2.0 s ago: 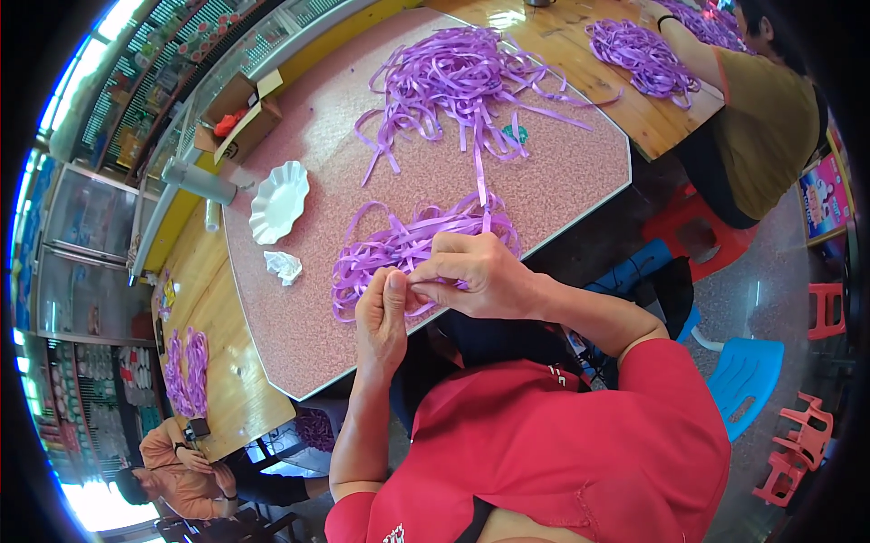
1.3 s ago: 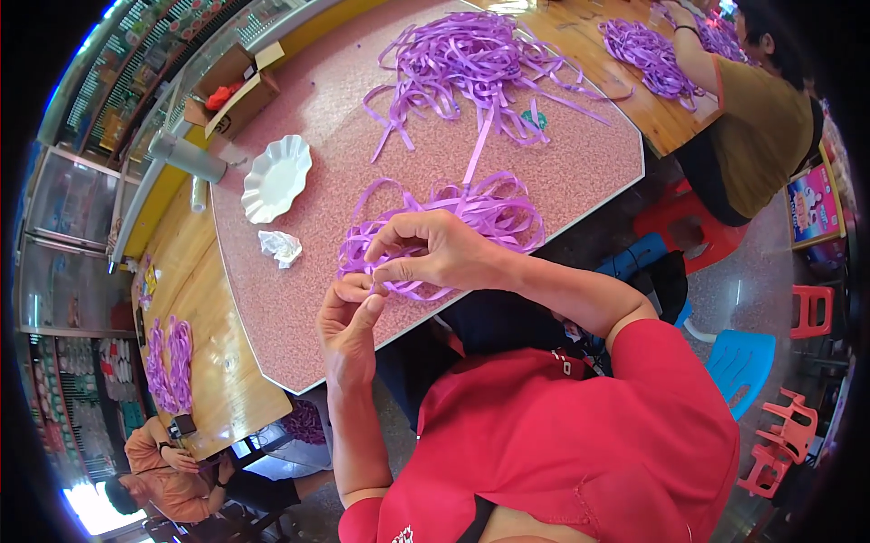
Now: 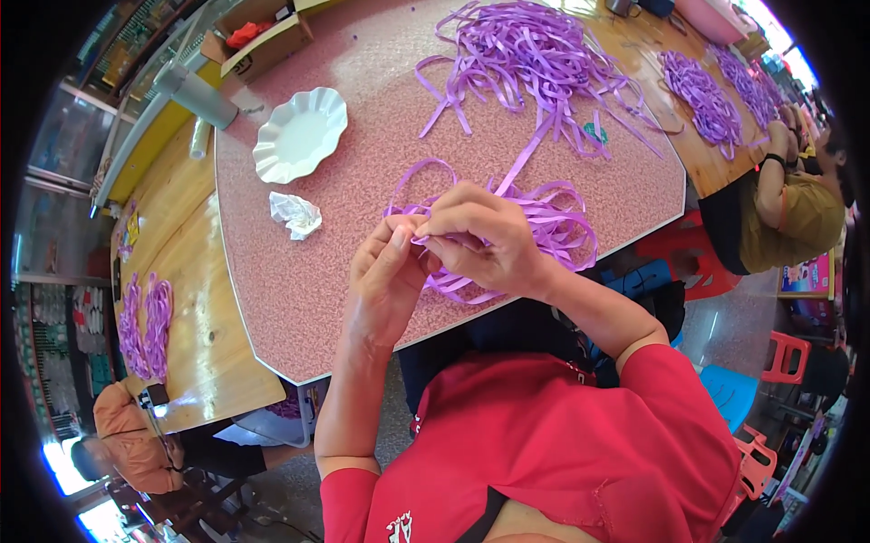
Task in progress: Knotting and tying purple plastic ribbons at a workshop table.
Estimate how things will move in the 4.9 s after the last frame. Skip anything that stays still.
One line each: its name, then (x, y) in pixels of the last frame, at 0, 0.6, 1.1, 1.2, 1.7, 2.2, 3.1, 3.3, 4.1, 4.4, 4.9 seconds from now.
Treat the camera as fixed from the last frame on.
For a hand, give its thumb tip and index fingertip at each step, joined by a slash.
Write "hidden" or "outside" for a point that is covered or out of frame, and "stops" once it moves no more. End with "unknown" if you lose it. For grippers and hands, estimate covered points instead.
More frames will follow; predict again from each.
purple ribbon strand: (415, 238) (417, 221) (422, 214) (425, 212) (429, 219) (440, 228) (455, 235) (457, 236) (465, 257) (534, 304) (562, 180)
left hand: (398, 227)/(416, 226) (413, 233)/(411, 222) (424, 224)/(408, 211) (423, 225)/(412, 209) (429, 229)/(415, 222) (438, 238)/(426, 229) (456, 249)/(437, 225) (451, 249)/(451, 227) (456, 273)/(452, 259) (523, 213)/(530, 189) (398, 219)/(392, 215)
right hand: (431, 237)/(428, 229) (435, 231)/(432, 221) (439, 213)/(433, 225) (444, 210)/(433, 221) (449, 226)/(438, 216) (457, 234)/(450, 224) (472, 236)/(469, 230) (469, 243)/(468, 237) (484, 258)/(489, 253) (549, 306)/(544, 300) (709, 152)/(697, 141)

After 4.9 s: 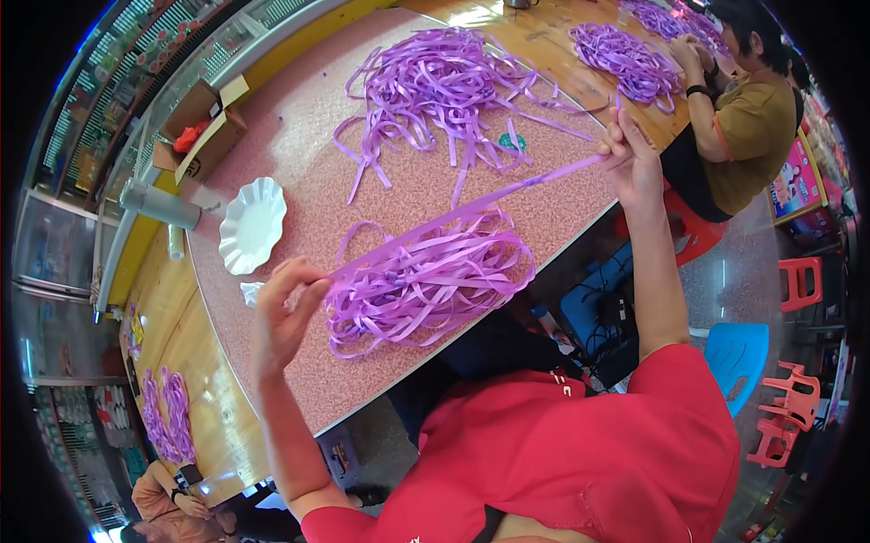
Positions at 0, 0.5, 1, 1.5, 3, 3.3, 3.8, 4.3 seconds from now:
purple ribbon strand: (469, 210) (405, 256) (344, 294) (373, 242) (366, 295) (367, 286) (362, 291) (354, 294)
left hand: (334, 290)/(329, 288) (347, 330)/(346, 327) (338, 296)/(343, 302) (280, 256)/(263, 250) (358, 296)/(371, 301) (363, 308)/(364, 303) (367, 308)/(355, 302) (347, 306)/(349, 302)
right hand: (630, 117)/(614, 111) (490, 169)/(481, 149) (359, 295)/(348, 285) (380, 239)/(382, 236) (380, 293)/(368, 287) (376, 278)/(365, 273) (371, 290)/(370, 290) (363, 296)/(359, 296)

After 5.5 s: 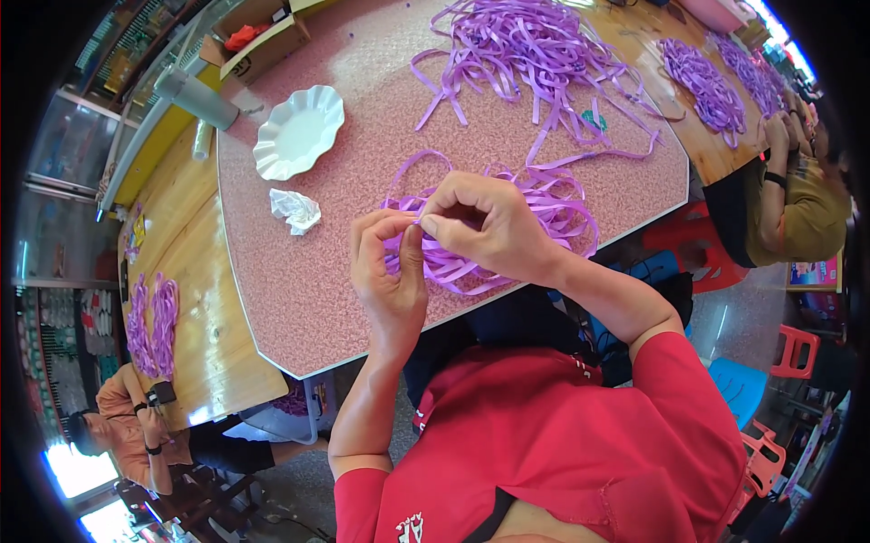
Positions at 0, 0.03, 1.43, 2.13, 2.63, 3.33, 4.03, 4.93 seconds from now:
purple ribbon strand: (417, 220) (417, 220) (431, 226) (435, 233) (437, 234) (438, 232) (440, 228) (426, 235)
left hand: (419, 228)/(410, 225) (420, 229)/(410, 224) (432, 234)/(417, 226) (428, 256)/(418, 238) (428, 251)/(417, 238) (418, 242)/(415, 235) (425, 242)/(418, 230) (421, 251)/(402, 252)
right hand: (432, 223)/(432, 222) (432, 221)/(432, 223) (443, 220)/(441, 222) (449, 228)/(454, 224) (451, 229)/(456, 227) (451, 230)/(456, 227) (450, 230)/(454, 225) (445, 231)/(447, 226)

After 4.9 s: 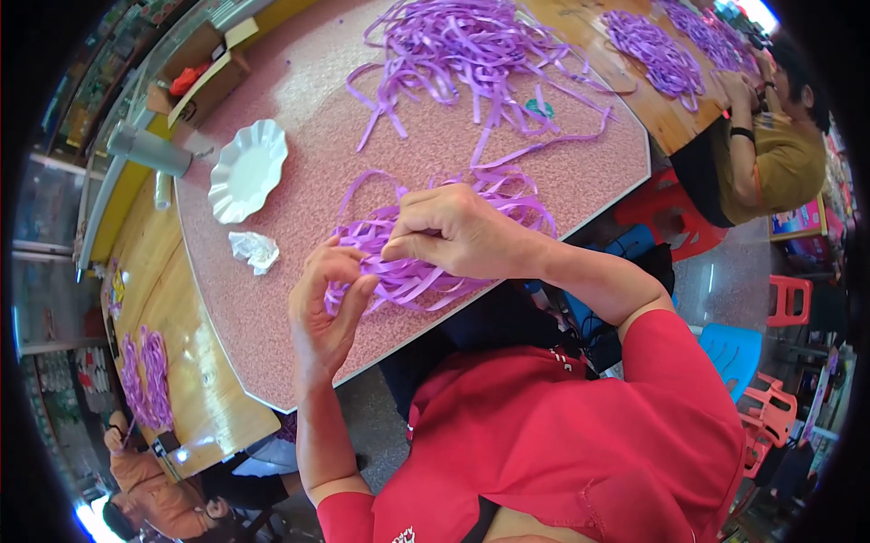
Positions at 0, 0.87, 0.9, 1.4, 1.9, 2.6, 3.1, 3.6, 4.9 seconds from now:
purple ribbon strand: (377, 261) (386, 254) (386, 255) (389, 254) (388, 255) (361, 262) (431, 205) (451, 221) (380, 222)
left hand: (375, 277)/(356, 281) (369, 266)/(363, 262) (368, 266)/(363, 263) (366, 269)/(365, 265) (365, 268)/(365, 265) (336, 279)/(335, 285) (286, 296)/(292, 295) (447, 259)/(445, 201) (210, 344)/(221, 343)
right hand: (394, 254)/(396, 248) (399, 250)/(407, 246) (399, 251)/(407, 246) (402, 250)/(409, 245) (401, 248)/(408, 243) (401, 246)/(395, 235) (541, 147)/(539, 137) (460, 240)/(451, 232) (552, 131)/(542, 132)

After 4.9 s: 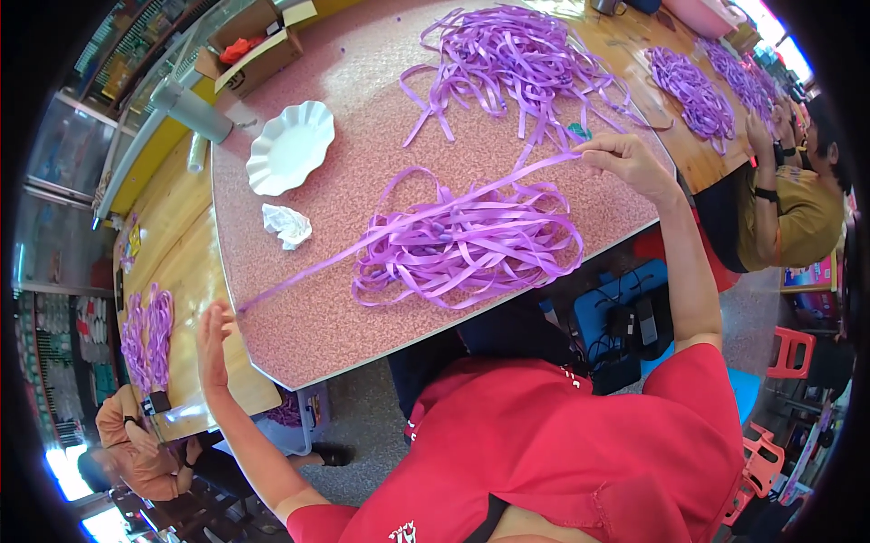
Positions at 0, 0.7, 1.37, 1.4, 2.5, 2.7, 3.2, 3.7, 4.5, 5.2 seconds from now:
purple ribbon strand: (415, 217) (459, 211) (455, 189) (445, 191) (407, 238) (416, 235) (423, 226) (436, 232) (440, 243) (438, 232)
small purple bead: hidden hidden hidden hidden hidden hidden (418, 226) (427, 232) (437, 244) (435, 233)
left hand: (222, 312)/(232, 313) (527, 228)/(529, 165) (313, 214)/(333, 178) (298, 220)/(317, 186) (424, 244)/(423, 226) (426, 243)/(424, 225) (419, 243)/(418, 223) (431, 244)/(427, 225) (438, 253)/(433, 244) (441, 245)/(432, 235)
right hand: (587, 155)/(578, 154) (553, 210)/(533, 202) (651, 184)/(633, 165) (663, 179)/(645, 159) (420, 246)/(408, 229) (426, 236)/(416, 224) (440, 229)/(422, 211) (455, 232)/(440, 222) (457, 246)/(449, 237) (454, 237)/(446, 227)

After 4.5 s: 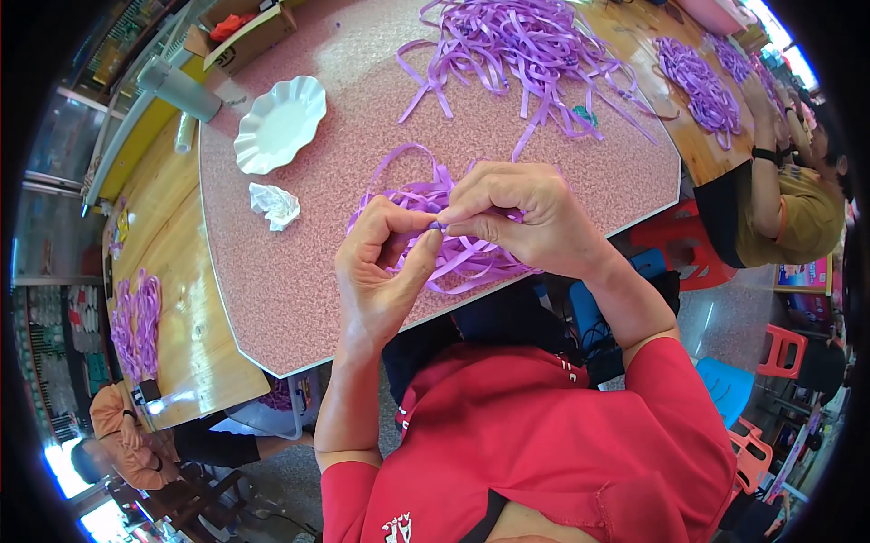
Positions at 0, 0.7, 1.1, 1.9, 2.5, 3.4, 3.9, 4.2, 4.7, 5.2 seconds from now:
purple ribbon strand: (439, 224) (437, 212) (436, 204) (440, 213) (442, 218) (430, 223) (433, 251) (437, 241) (430, 225) (461, 195)
small purple bead: (435, 225) (433, 213) (433, 203) (438, 212) (442, 219) (429, 224) (430, 252) (428, 242) (424, 227) hidden
left hand: (436, 234)/(431, 225) (439, 226)/(431, 216) (432, 217)/(426, 198) (427, 224)/(430, 213) (440, 225)/(434, 221) (417, 222)/(426, 222) (425, 251)/(427, 247) (434, 245)/(432, 249) (402, 224)/(429, 233) (390, 219)/(383, 185)
right hand: (457, 228)/(448, 218) (454, 218)/(446, 208) (457, 221)/(449, 207) (456, 217)/(444, 204) (458, 220)/(448, 208) (449, 230)/(442, 214) (452, 260)/(448, 242) (452, 253)/(448, 242) (448, 236)/(432, 211) (542, 183)/(536, 165)

